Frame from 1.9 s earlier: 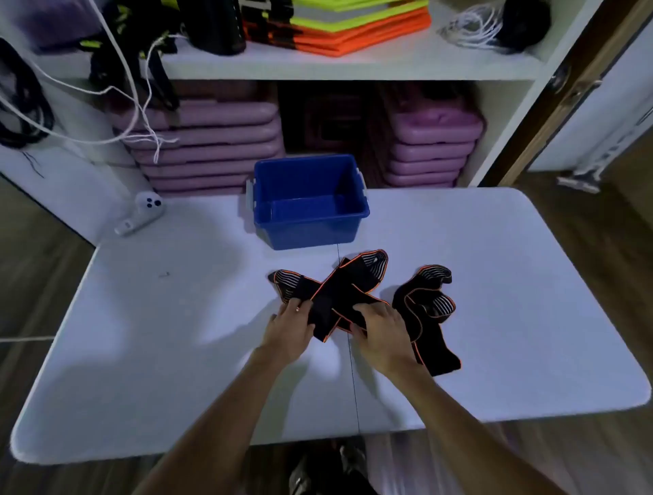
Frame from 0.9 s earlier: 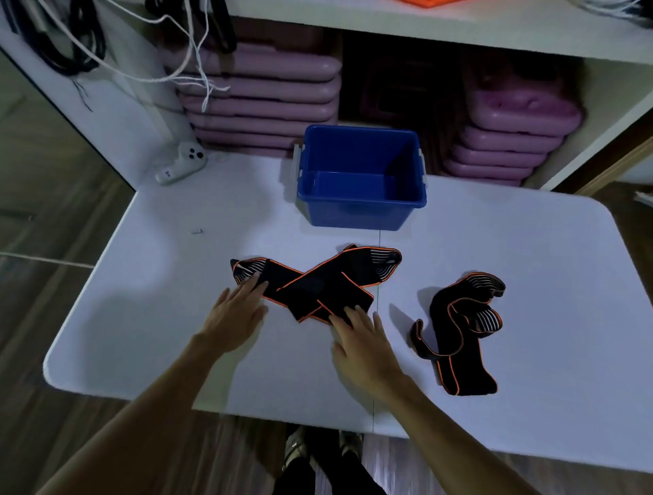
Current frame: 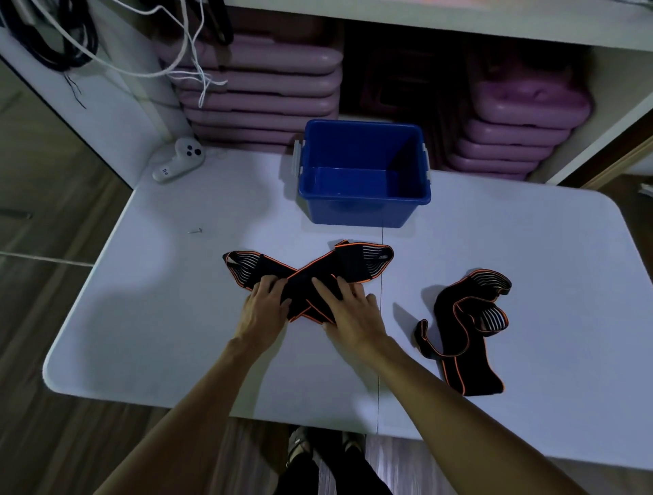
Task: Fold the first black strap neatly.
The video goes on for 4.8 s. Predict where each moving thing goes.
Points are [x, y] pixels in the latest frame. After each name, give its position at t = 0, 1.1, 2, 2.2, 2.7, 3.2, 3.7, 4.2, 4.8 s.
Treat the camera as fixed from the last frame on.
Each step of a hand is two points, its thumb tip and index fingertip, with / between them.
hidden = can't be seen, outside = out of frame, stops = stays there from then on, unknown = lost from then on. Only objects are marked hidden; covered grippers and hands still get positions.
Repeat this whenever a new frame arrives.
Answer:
black strap with orange edges: [329, 272] [338, 291] [313, 296] [306, 296] [307, 296] [309, 298] [285, 302] [285, 308] [286, 308]
black strap with orange edges: [278, 272] [299, 290] hidden hidden hidden hidden hidden hidden hidden
left hand: [286, 304]/[282, 284] [308, 317]/[309, 327] [249, 270]/[242, 271] [241, 274]/[222, 263] [235, 256]/[225, 253] [247, 267]/[221, 257] [308, 353]/[305, 332] [319, 416]/[302, 367] [314, 410]/[310, 368]
right hand: [328, 324]/[318, 278] [314, 340]/[349, 301] [381, 319]/[368, 302] [356, 336]/[362, 300] [367, 348]/[370, 306] [366, 362]/[370, 315] [356, 379]/[335, 346] [342, 393]/[324, 359] [344, 371]/[319, 359]

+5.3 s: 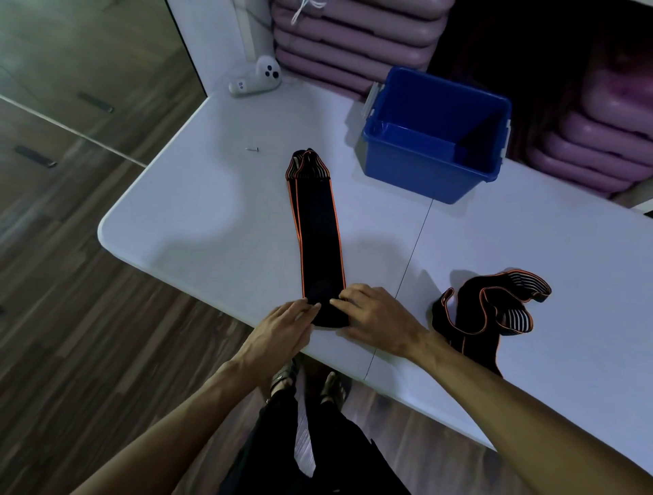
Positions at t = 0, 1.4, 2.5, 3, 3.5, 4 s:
left hand: [311, 323]/[317, 303] [313, 292]/[309, 285] [302, 208]/[297, 215] [290, 209]/[280, 204] [294, 216]/[295, 209] [304, 300]/[301, 276]
right hand: [342, 330]/[336, 299] [338, 286]/[329, 276] [320, 304]/[322, 273] [321, 303]/[321, 272] [321, 296]/[319, 266] [322, 292]/[320, 263]

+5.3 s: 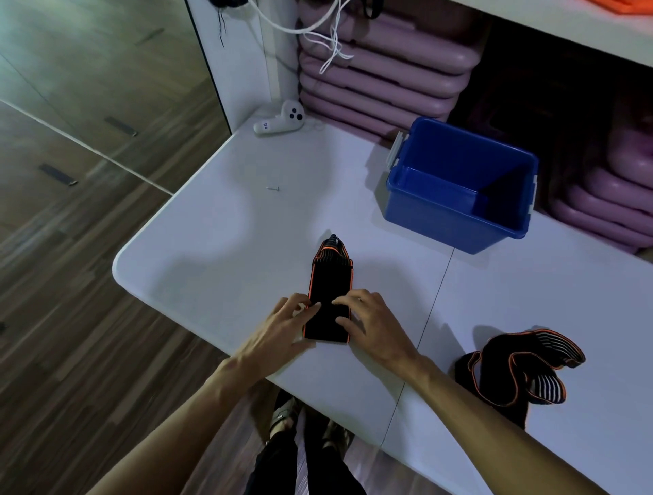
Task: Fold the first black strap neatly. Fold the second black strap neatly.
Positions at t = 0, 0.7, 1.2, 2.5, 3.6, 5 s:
black strap with orange edges: [330, 289] [327, 284] [330, 292] [395, 236] stops
black strap with orange edges: [525, 391] [525, 391] [525, 391] [525, 391] [605, 468] [467, 377]
left hand: [318, 345]/[319, 304] [316, 291]/[311, 291] [327, 311]/[322, 286] [383, 250]/[391, 223] [507, 409]/[517, 364] [383, 349]/[410, 310]
right hand: [338, 317]/[335, 303] [342, 295]/[342, 282] [336, 319]/[344, 289] [405, 255]/[407, 227] [539, 427]/[548, 410] [544, 414]/[533, 419]

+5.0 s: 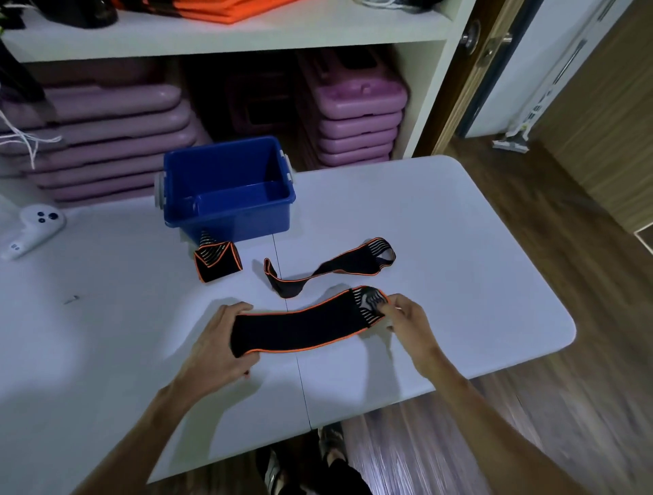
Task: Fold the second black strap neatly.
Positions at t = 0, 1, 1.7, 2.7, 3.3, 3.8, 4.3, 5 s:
black strap with orange edges: [332, 266] [332, 266] [325, 264] [278, 334] [283, 334] [307, 312] [311, 302] [301, 295]
black strap with orange edges: [306, 327] [276, 333] [281, 332] hidden hidden hidden hidden hidden
left hand: [254, 356]/[253, 310] [220, 338]/[219, 319] [255, 283]/[254, 271] [207, 364]/[210, 348] [227, 378]/[219, 362] [279, 368]/[273, 358] [284, 381]/[298, 360] [293, 341]/[293, 349]
right hand: [378, 305]/[377, 314] [359, 289]/[363, 290] [393, 248]/[393, 250] [363, 283]/[358, 272] [357, 266]/[344, 266] [327, 302]/[324, 282] [305, 388]/[303, 373] [313, 343]/[309, 340]

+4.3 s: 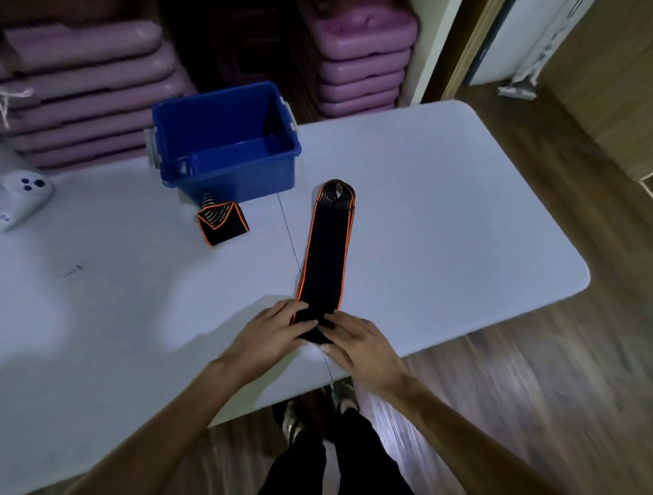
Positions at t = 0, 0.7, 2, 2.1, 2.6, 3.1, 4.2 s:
black strap with orange edges: [326, 259] [316, 252] [311, 254] [308, 256] [305, 257] [306, 257] [302, 275]
left hand: [305, 338]/[316, 318] [309, 299]/[309, 307] [308, 299]/[311, 290] [306, 295]/[308, 289] [303, 287]/[296, 284] [301, 305]/[298, 282] [312, 311]/[295, 281]
right hand: [325, 344]/[321, 330] [330, 300]/[326, 298] [335, 296]/[325, 285] [332, 291]/[323, 280] [331, 284]/[326, 272] [328, 304]/[329, 273] [329, 300]/[318, 267]

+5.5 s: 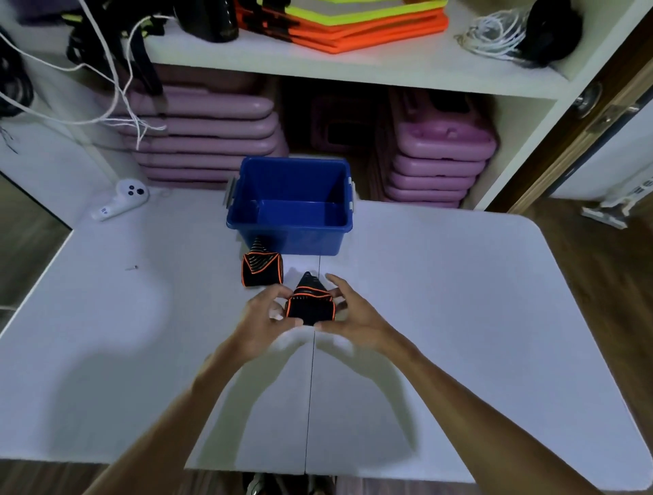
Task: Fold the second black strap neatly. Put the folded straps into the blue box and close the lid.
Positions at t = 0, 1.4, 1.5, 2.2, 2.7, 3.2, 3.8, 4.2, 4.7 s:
black strap with orange edges: [262, 267] [262, 267] [262, 267] [265, 272] [284, 189] [301, 200] [297, 187] hidden hidden
black strap with orange edges: [309, 302] [268, 195] [261, 191] [267, 192] [267, 192] [267, 192] [267, 192] hidden hidden
left hand: [301, 321]/[294, 300] [231, 194]/[233, 179] [223, 197]/[224, 183] [258, 282]/[259, 255] [232, 188]/[233, 170] [244, 191]/[250, 180] [257, 150]/[257, 140] outside unknown
right hand: [316, 326]/[322, 280] [270, 212]/[279, 183] [270, 198]/[279, 180] [268, 283]/[266, 249] [289, 211]/[298, 172] [315, 206]/[314, 191] [296, 163]/[315, 144] outside unknown

